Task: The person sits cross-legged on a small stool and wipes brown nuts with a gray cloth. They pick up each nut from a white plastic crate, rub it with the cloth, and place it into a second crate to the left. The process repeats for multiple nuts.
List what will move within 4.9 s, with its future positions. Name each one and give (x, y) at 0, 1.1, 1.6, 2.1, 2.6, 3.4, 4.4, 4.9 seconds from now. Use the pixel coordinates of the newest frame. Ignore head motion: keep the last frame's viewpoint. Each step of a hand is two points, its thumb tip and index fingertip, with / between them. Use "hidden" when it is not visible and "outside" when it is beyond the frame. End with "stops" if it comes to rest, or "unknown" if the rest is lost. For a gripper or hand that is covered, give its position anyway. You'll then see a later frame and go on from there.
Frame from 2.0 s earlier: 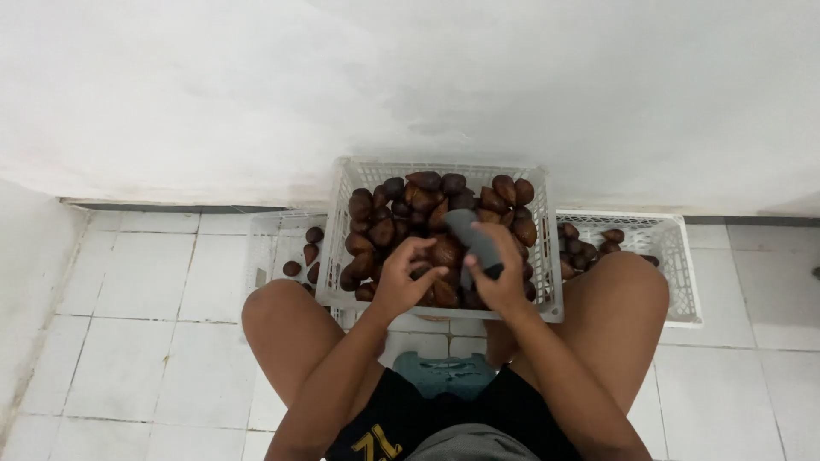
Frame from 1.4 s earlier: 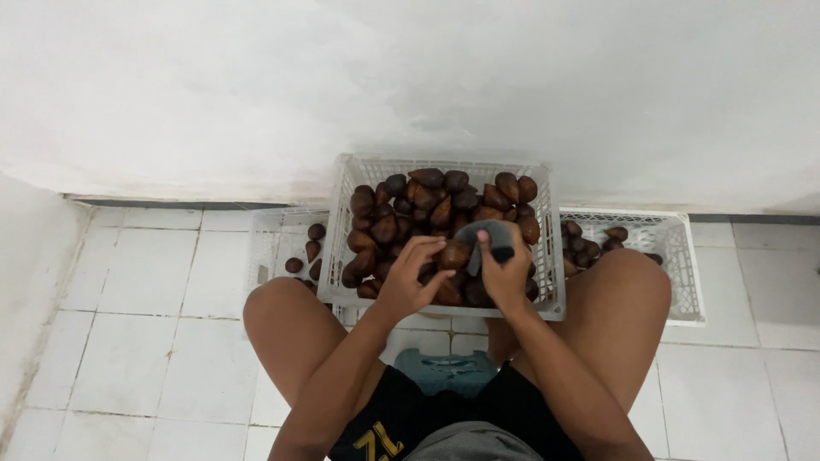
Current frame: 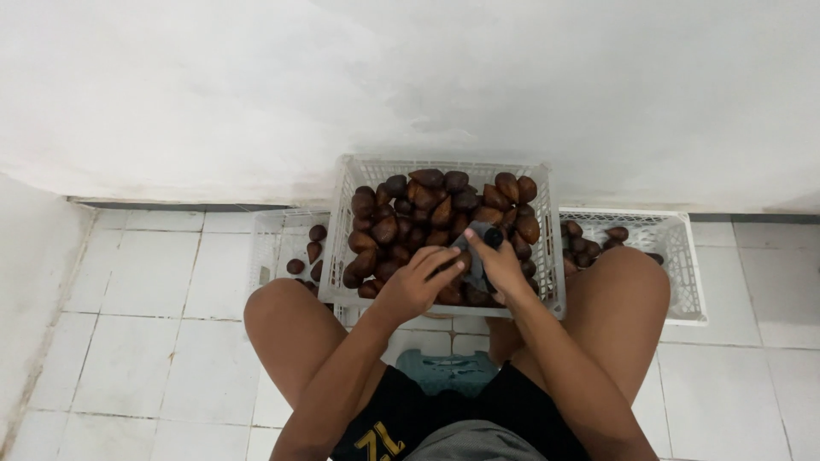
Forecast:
gray cloth: (479, 251) (464, 249) (479, 256) (467, 252) (481, 238) (472, 243) (449, 254) (472, 262)
small brown nut-like fruit: (456, 261) (448, 263) (457, 263) (446, 266) (451, 255) (434, 249) (432, 266) (458, 269)
left hand: (450, 272)/(463, 263) (451, 273)/(454, 258) (455, 276)/(465, 269) (451, 279)/(452, 260) (446, 270)/(448, 245) (438, 259)/(428, 236) (443, 271)/(437, 265) (455, 279)/(455, 269)
right hand: (455, 226)/(473, 237) (458, 255)/(461, 234) (463, 235)/(469, 243) (456, 245)/(460, 242) (482, 222)/(487, 221) (477, 225)/(485, 231) (439, 267)/(446, 236) (459, 227)/(492, 243)

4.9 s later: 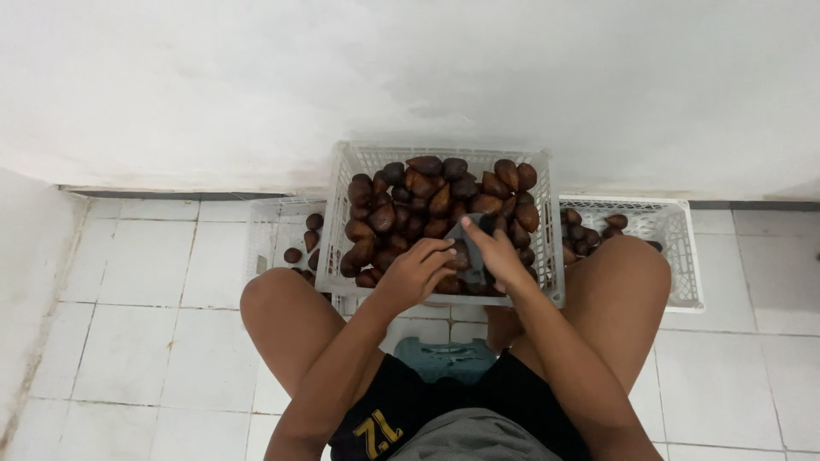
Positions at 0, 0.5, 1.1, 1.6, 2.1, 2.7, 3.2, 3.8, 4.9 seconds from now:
gray cloth: (470, 248) (461, 241) (456, 245) (475, 228) (441, 245) (423, 249) (316, 302) (304, 293) (305, 274)
small brown nut-like fruit: (456, 256) (447, 256) (438, 254) (421, 235) (424, 252) (402, 255) (301, 318) hidden hidden
left hand: (453, 266)/(454, 256) (447, 265)/(448, 255) (441, 264)/(431, 250) (410, 242)/(409, 240) (421, 253)/(425, 252) (309, 268)/(324, 238) (165, 278)/(195, 302) (194, 240)/(181, 230) (215, 214)/(213, 216)
right hand: (458, 214)/(491, 230) (462, 232)/(461, 217) (440, 275)/(459, 226) (473, 230)/(486, 209) (439, 262)/(439, 232) (408, 252)/(415, 222) (296, 309)/(315, 291) (276, 285)/(312, 284) (282, 268)/(306, 270)

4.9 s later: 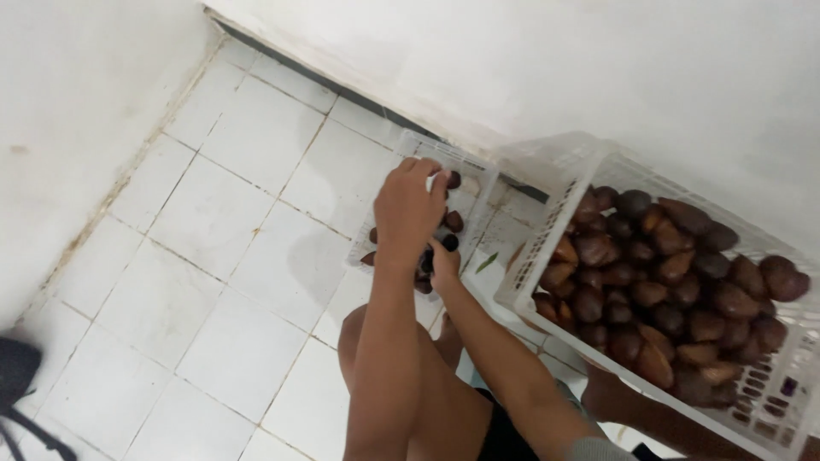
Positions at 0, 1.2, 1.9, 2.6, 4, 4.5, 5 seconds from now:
gray cloth: (441, 248) (659, 396) outside outside (774, 347) (770, 356) (798, 412)
large brown nut-like fruit: (733, 301) (733, 301) (733, 301) (742, 302) (744, 369) (740, 388) (718, 370)
left hand: (448, 177)/(440, 175) (730, 346)/(696, 323) (718, 325)/(720, 311) (742, 313)/(746, 289) (752, 365)/(754, 347) (748, 405)/(735, 364) (743, 391)/(726, 348)
right hand: (425, 234)/(439, 241) (660, 406)/(662, 347) outside outside (807, 363)/(795, 351) (798, 354)/(754, 377) (805, 447)/(788, 374)

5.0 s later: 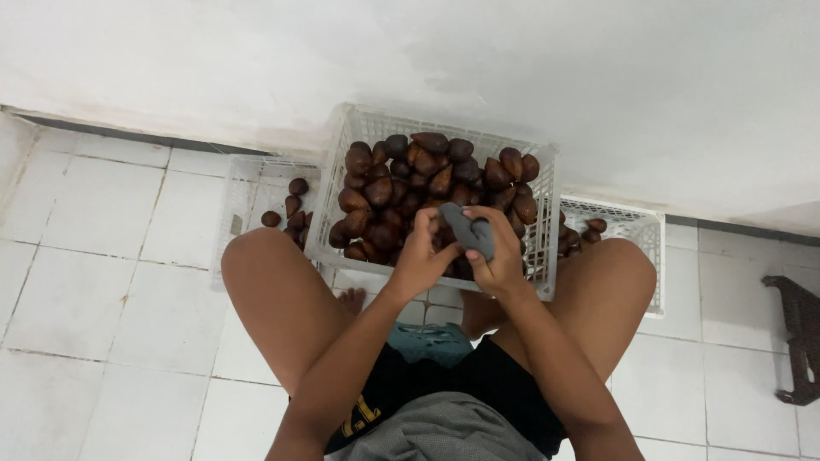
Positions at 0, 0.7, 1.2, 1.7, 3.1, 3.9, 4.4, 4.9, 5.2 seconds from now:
gray cloth: (469, 233) (498, 228) (502, 218) (497, 219) (478, 235) (481, 226) (485, 213) (463, 226) (481, 220)
large brown nut-like fruit: (448, 234) (443, 232) (444, 230) (438, 231) (457, 258) (455, 225) (440, 210) (437, 223) (455, 221)
left hand: (464, 241)/(449, 215) (427, 209)/(448, 216) (447, 233)/(450, 214) (437, 220)/(448, 216) (454, 232)/(465, 275) (467, 238)/(446, 205) (440, 214)/(431, 192) (454, 230)/(442, 195) (470, 238)/(452, 200)
right hand: (469, 253)/(466, 212) (505, 249)/(499, 209) (494, 231)/(504, 203) (487, 227)/(502, 205) (476, 234)/(471, 237) (494, 201)/(473, 220) (504, 209)/(487, 203) (459, 249)/(456, 202) (490, 201)/(467, 205)

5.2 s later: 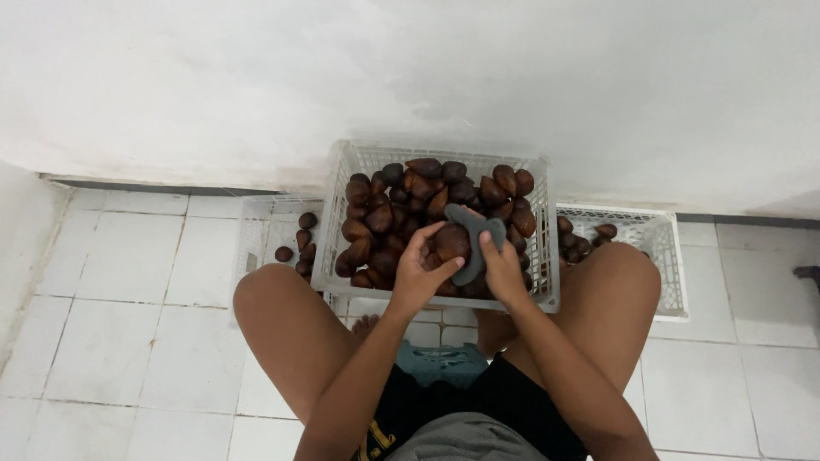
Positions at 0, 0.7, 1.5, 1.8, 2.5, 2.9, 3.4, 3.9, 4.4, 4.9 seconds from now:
gray cloth: (475, 239) (486, 252) (471, 245) (483, 244) (483, 242) (485, 258) (499, 242) (488, 247) (477, 249) (517, 232)
large brown nut-like fruit: (450, 242) (468, 272) (454, 255) (461, 256) (460, 256) (462, 254) (468, 256) (469, 268) (460, 261) (479, 257)
left hand: (466, 258)/(446, 223) (475, 285)/(472, 255) (464, 262)/(455, 226) (469, 269)/(461, 232) (471, 267)/(460, 230) (469, 264)/(463, 229) (479, 274)/(468, 231) (476, 284)/(471, 255) (479, 275)/(469, 247) (485, 274)/(475, 236)
right hand: (481, 220)/(460, 226) (478, 237)/(474, 235) (457, 252)/(464, 216) (472, 244)/(473, 215) (474, 243)/(473, 218) (484, 223)/(471, 236) (499, 225)/(494, 228) (476, 231)/(482, 256) (468, 269)/(461, 227) (533, 212)/(521, 237)

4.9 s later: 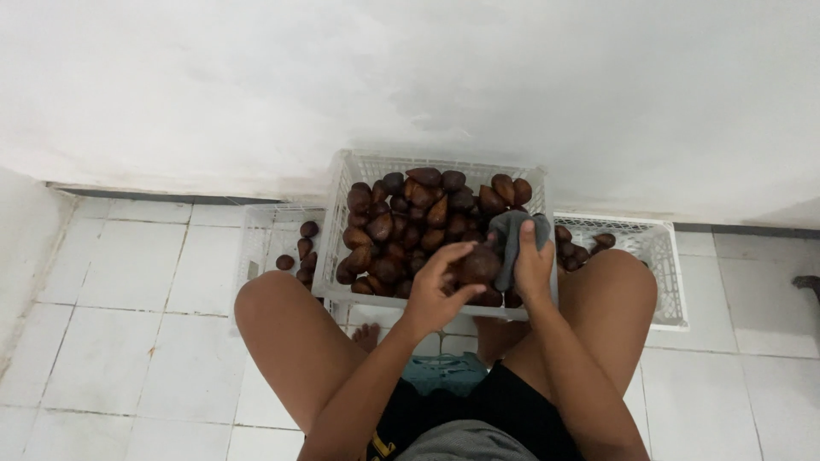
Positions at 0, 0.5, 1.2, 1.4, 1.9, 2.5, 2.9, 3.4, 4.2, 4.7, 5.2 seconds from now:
gray cloth: (515, 241) (497, 250) (493, 254) (508, 241) (491, 256) (475, 263) (509, 244) (485, 263) (473, 261) (489, 260) (464, 263)
large brown nut-like fruit: (478, 265) (472, 271) (469, 266) (470, 258) (468, 269) (456, 267) (473, 263) (467, 275) (447, 264) (471, 265) (441, 266)
left hand: (484, 282)/(473, 244) (476, 289)/(465, 255) (472, 284)/(466, 254) (474, 279)/(459, 246) (471, 283)/(473, 258) (467, 278)/(460, 251) (477, 282)/(465, 250) (464, 280)/(474, 262) (470, 275)/(446, 247) (477, 281)/(466, 250) (461, 268)/(446, 251)
right hand: (531, 221)/(520, 246) (491, 234)/(490, 258) (502, 232)/(492, 261) (515, 226)/(508, 256) (488, 240)/(485, 258) (453, 269)/(466, 232) (498, 221)/(500, 242) (471, 239)/(470, 260) (455, 279)/(460, 227) (492, 221)/(476, 236) (446, 268)/(450, 232)

